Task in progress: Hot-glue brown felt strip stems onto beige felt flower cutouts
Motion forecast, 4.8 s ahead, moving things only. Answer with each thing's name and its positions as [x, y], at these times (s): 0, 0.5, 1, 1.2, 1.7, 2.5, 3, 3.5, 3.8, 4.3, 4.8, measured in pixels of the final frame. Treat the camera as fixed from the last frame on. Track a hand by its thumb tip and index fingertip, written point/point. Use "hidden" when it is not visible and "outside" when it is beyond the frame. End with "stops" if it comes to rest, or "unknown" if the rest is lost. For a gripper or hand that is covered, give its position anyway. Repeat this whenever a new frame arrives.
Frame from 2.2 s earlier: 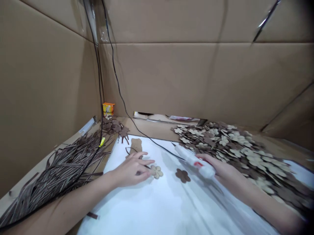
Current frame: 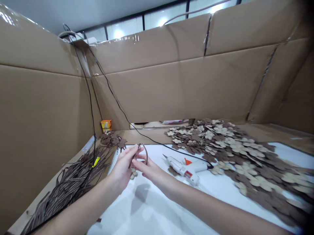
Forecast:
brown felt strip: [143, 148] [147, 158] [142, 178] [141, 176] [141, 178] [141, 179] [147, 176] [147, 186] stops
left hand: [139, 146]/[141, 149] [146, 163]/[144, 168] [147, 168]/[144, 172] [142, 163]/[141, 168] [141, 164]/[141, 171] [143, 168]/[145, 176] [147, 173]/[150, 184] [152, 181]/[156, 190] [155, 184]/[155, 193] [154, 185]/[151, 196] [155, 185]/[154, 197]
right hand: [135, 159]/[133, 157] [146, 155]/[143, 158] [143, 165]/[139, 166] [143, 166]/[137, 165] [144, 164]/[141, 165] [141, 174]/[143, 172] [145, 169]/[147, 171] [145, 174]/[145, 169] [144, 175]/[145, 171] [143, 171]/[142, 173] [143, 170]/[143, 165]

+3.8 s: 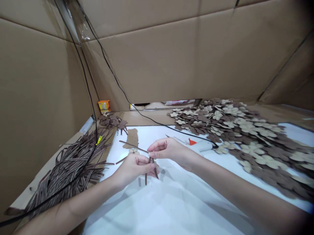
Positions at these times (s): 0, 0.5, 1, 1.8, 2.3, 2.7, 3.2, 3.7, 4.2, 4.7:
brown felt strip: [151, 166] [151, 166] [151, 165] [144, 158] [143, 158] [144, 160] [145, 161] [146, 158] [144, 160] [140, 150]
left hand: [161, 164]/[160, 172] [160, 165]/[156, 175] [160, 165]/[158, 176] [151, 152]/[151, 154] [151, 152]/[150, 155] [153, 154]/[150, 158] [154, 156]/[152, 161] [153, 154]/[152, 156] [148, 150]/[147, 158] [143, 145]/[141, 155]
right hand: [148, 155]/[148, 151] [148, 152]/[146, 153] [148, 150]/[147, 146] [149, 146]/[151, 142] [148, 144]/[146, 139] [149, 148]/[149, 152] [151, 150]/[151, 154] [150, 150]/[152, 156] [149, 147]/[151, 154] [155, 144]/[149, 142]

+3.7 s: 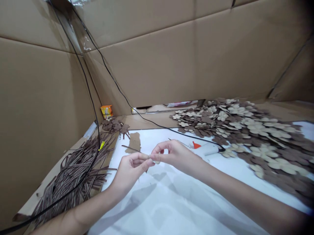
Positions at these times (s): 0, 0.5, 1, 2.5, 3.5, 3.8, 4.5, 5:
beige felt flower cutout: [156, 161] [156, 161] [156, 161] [161, 176] stops
brown felt strip: [147, 164] [145, 166] [141, 155] [147, 173] [157, 176] stops
left hand: [154, 160]/[154, 162] [149, 155]/[148, 163] [144, 151]/[142, 160] [153, 170]/[149, 177] [159, 173]/[156, 179] stops
right hand: [151, 156]/[153, 162] [150, 152]/[152, 160] [157, 149]/[151, 147] [167, 181]/[159, 168] [166, 185]/[162, 176] [167, 185]/[161, 177] [167, 185]/[162, 177] [167, 185]/[164, 182]

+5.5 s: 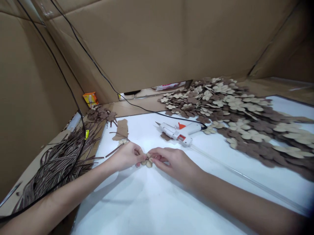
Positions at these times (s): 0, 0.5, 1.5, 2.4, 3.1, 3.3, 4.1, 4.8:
brown felt strip: [145, 159] [145, 159] [144, 160] [139, 162] [137, 162] [136, 164] [141, 162] [145, 161]
left hand: [148, 157]/[144, 163] [147, 156]/[145, 162] [146, 157]/[144, 163] [146, 159]/[141, 163] [143, 159]/[135, 165] [143, 160]/[135, 165] [142, 175]/[149, 160] [136, 172]/[149, 163]
right hand: [154, 160]/[148, 158] [149, 155]/[149, 159] [151, 156]/[150, 156] [160, 166]/[147, 162] [161, 165]/[148, 163] [161, 165]/[148, 163] [161, 162]/[147, 158] [159, 161]/[148, 159]

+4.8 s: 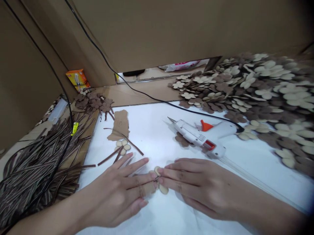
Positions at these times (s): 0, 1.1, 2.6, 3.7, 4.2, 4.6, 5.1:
left hand: [140, 197]/[159, 184] [142, 195]/[160, 188] [146, 197]/[156, 183] [148, 197]/[156, 183] [148, 198]/[158, 183] [146, 197]/[159, 183] [144, 196]/[159, 185]
right hand: [177, 186]/[158, 180] [177, 191]/[160, 184] [183, 182]/[164, 177] [176, 194]/[160, 186] [181, 187]/[158, 183] [178, 193]/[159, 184] [184, 189]/[162, 184]

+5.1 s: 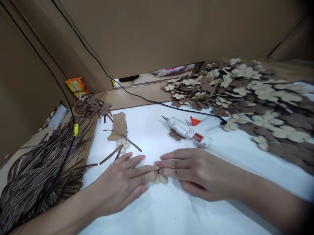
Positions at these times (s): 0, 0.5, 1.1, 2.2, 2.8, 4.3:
beige felt flower cutout: [158, 174] [159, 174] [159, 174] [158, 183] [159, 172] [162, 181]
brown felt strip: [156, 172] [156, 171] hidden [148, 201] [145, 181] [145, 186]
left hand: [145, 186]/[157, 175] [144, 185]/[158, 175] [141, 185]/[159, 174] [142, 174]/[151, 173] [159, 194]/[156, 171] [154, 192]/[158, 180]
right hand: [178, 176]/[160, 173] [177, 182]/[157, 174] [175, 179]/[156, 174] [162, 183]/[161, 179] [162, 172]/[154, 154] [161, 178]/[152, 158]

